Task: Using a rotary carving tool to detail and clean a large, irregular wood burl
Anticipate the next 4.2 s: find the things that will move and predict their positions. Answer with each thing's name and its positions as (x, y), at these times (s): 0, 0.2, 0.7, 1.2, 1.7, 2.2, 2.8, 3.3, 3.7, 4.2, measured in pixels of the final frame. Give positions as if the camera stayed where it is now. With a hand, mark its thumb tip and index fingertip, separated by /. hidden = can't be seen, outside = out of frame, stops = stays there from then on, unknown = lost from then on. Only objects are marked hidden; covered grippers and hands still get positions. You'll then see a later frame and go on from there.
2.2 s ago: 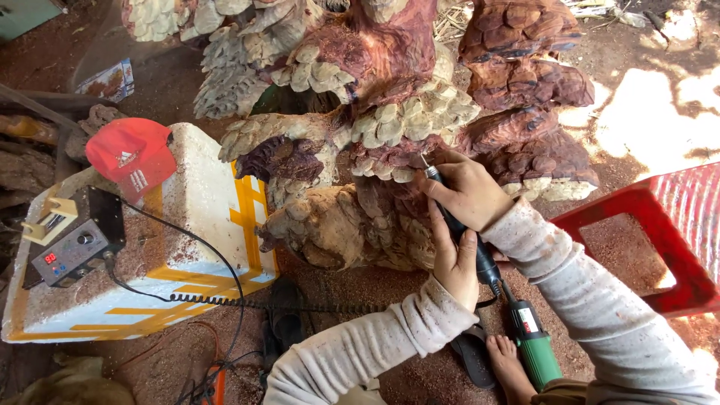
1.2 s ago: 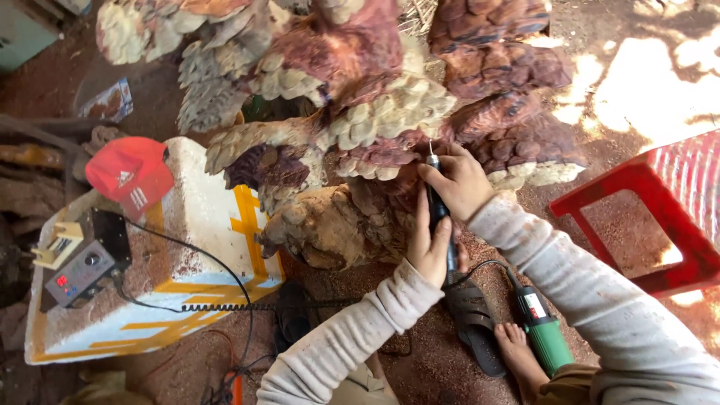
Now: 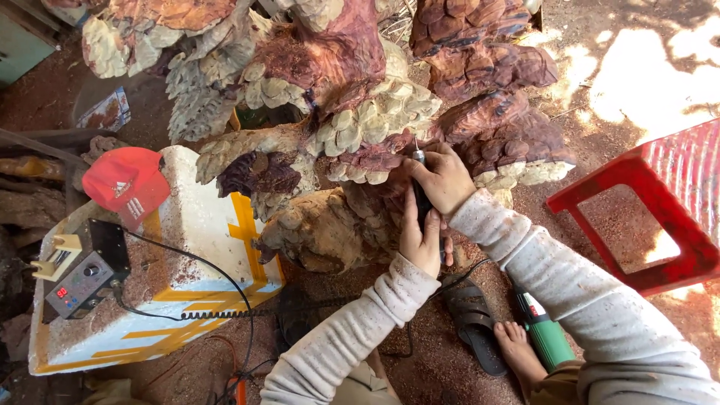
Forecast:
black rotary carving handpiece: (424, 202) (422, 206) (425, 205) (423, 206) (420, 207) (421, 198) (413, 211) (391, 214) (391, 207) (390, 202)
left hand: (431, 209)/(407, 182) (431, 212)/(405, 183) (431, 208)/(407, 180) (431, 215)/(407, 185) (427, 217)/(404, 184) (430, 209)/(405, 180) (420, 223)/(401, 192) (397, 229)/(381, 204) (401, 220)/(381, 195) (396, 215)/(382, 191)
right hand: (400, 163)/(413, 175) (398, 164)/(408, 174) (398, 163)/(407, 170) (398, 168)/(408, 177) (397, 170)/(405, 180) (401, 163)/(409, 172) (403, 181)/(409, 192) (389, 192)/(389, 192) (395, 179)/(397, 190) (396, 173)/(396, 180)

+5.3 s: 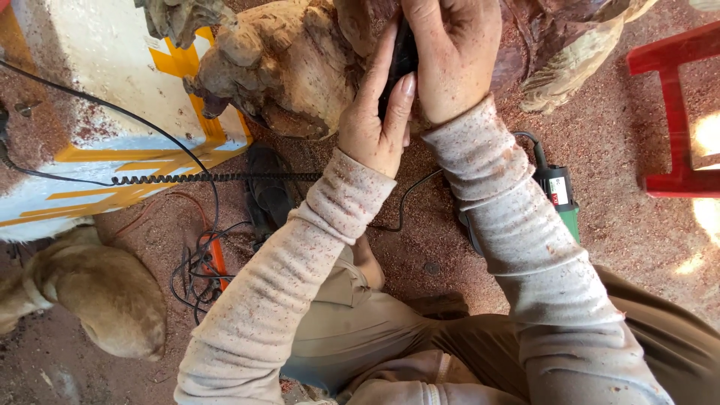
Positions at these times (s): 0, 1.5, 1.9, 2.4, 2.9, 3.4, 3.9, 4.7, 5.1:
black rotary carving handpiece: (402, 58) (470, 52) (466, 54) (438, 66) (435, 70) (440, 73) (444, 72) (355, 53) (352, 48)
left hand: (412, 86)/(395, 32) (482, 72)/(446, 19) (483, 76)/(445, 21) (456, 84)/(426, 27) (442, 86)/(415, 35) (440, 94)/(418, 41) (449, 91)/(426, 38) (370, 72)/(364, 14) (356, 63)/(361, 9)
right hand: outside/(410, 12) (442, 1)/(459, 4) outside/(459, 14) (412, 10)/outside (419, 9)/(435, 14) (431, 18)/(450, 26) (433, 12)/(452, 20) (381, 11)/(369, 17) (381, 3)/(364, 21)

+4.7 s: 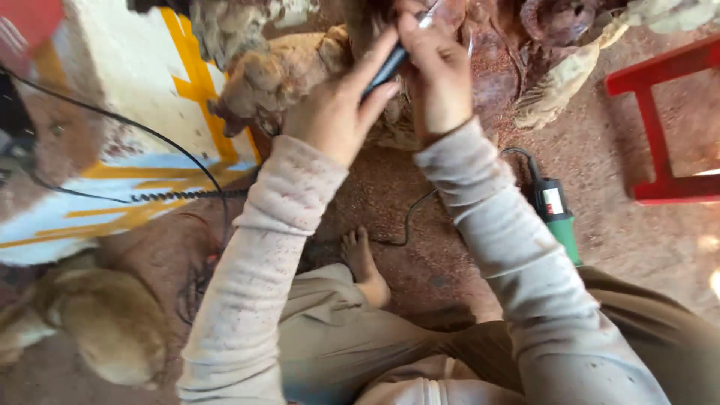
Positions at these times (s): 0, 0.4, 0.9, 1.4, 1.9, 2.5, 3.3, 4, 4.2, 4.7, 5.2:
black rotary carving handpiece: (385, 70) (382, 65) (386, 63) (397, 62) (397, 64) (395, 62) (388, 64) (390, 66) (391, 68) (396, 66) (402, 69)
left hand: (397, 88)/(395, 34) (382, 81)/(391, 31) (378, 80)/(387, 33) (391, 77)/(400, 29) (392, 82)/(403, 35) (388, 83)/(397, 36) (382, 85)/(392, 36) (382, 86)/(390, 39) (384, 86)/(394, 39) (387, 85)/(397, 37) (394, 87)/(404, 40)
right hand: (412, 32)/(399, 38) (413, 25)/(395, 40) (412, 23)/(393, 47) (424, 21)/(404, 37) (428, 24)/(406, 45) (424, 22)/(402, 41) (415, 25)/(397, 55) (414, 27)/(396, 59) (418, 27)/(396, 57) (422, 25)/(402, 46) (429, 31)/(410, 43)

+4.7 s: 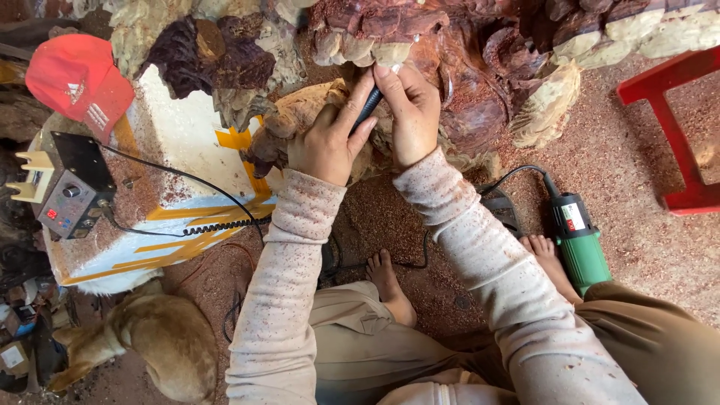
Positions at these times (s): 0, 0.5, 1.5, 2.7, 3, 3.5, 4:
black rotary carving handpiece: (369, 105) (378, 105) (377, 106) (374, 106) (372, 108) (399, 118) (416, 183)
left hand: (371, 119)/(367, 81) (379, 120)/(376, 82) (379, 122)/(375, 83) (375, 122)/(370, 84) (380, 122)/(374, 82) (420, 137)/(394, 94) (390, 191)/(381, 137)
right hand: (380, 71)/(369, 89) (391, 73)/(379, 84) (390, 73)/(385, 94) (384, 72)/(380, 93) (380, 72)/(376, 94) (387, 80)/(389, 81) (399, 127)/(430, 136)

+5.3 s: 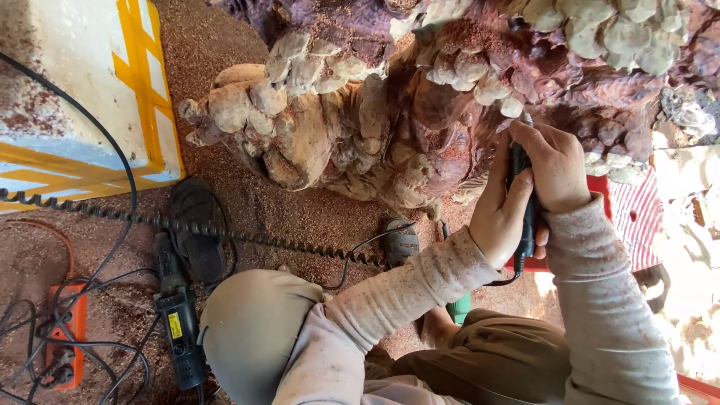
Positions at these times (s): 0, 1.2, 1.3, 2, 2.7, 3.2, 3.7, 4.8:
black rotary carving handpiece: (522, 189) (504, 151) (504, 148) (499, 147) (501, 148) (501, 150) stops
left hand: (523, 172)/(506, 128) (503, 168)/(501, 131) (501, 166)/(502, 129) (500, 160)/(493, 124) (502, 165)/(496, 128) (503, 165)/(495, 129) (506, 165)/(496, 128) (512, 166)/(503, 127)
right hand: (514, 120)/(512, 150) (512, 124)/(516, 130) (515, 122)/(516, 123) (510, 110)/(519, 127) (509, 117)/(517, 130) (510, 118)/(518, 126) (506, 119)/(514, 125) (508, 121)/(516, 136)

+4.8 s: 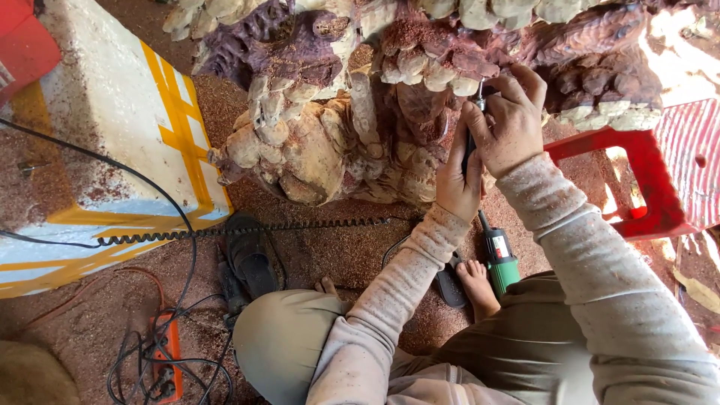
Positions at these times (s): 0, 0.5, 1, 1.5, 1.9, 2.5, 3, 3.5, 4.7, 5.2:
black rotary carving handpiece: (469, 141) (460, 141) (462, 138) (446, 128) (447, 118) (445, 120) (448, 119) (448, 120) (477, 132) (469, 133)
left hand: (479, 150)/(462, 114) (476, 144)/(455, 108) (471, 146)/(455, 113) (448, 144)/(434, 102) (449, 133)/(449, 91) (450, 136)/(453, 90) (454, 134)/(458, 91) (455, 137)/(456, 94) (487, 147)/(479, 101) (474, 151)/(466, 111)
right hand: (465, 106)/(481, 119) (457, 99)/(470, 106) (457, 95)/(471, 95) (449, 89)/(454, 104) (460, 77)/(454, 88) (455, 80)/(448, 107) (459, 81)/(447, 105) (462, 80)/(450, 104) (483, 90)/(472, 111) (477, 97)/(469, 110)

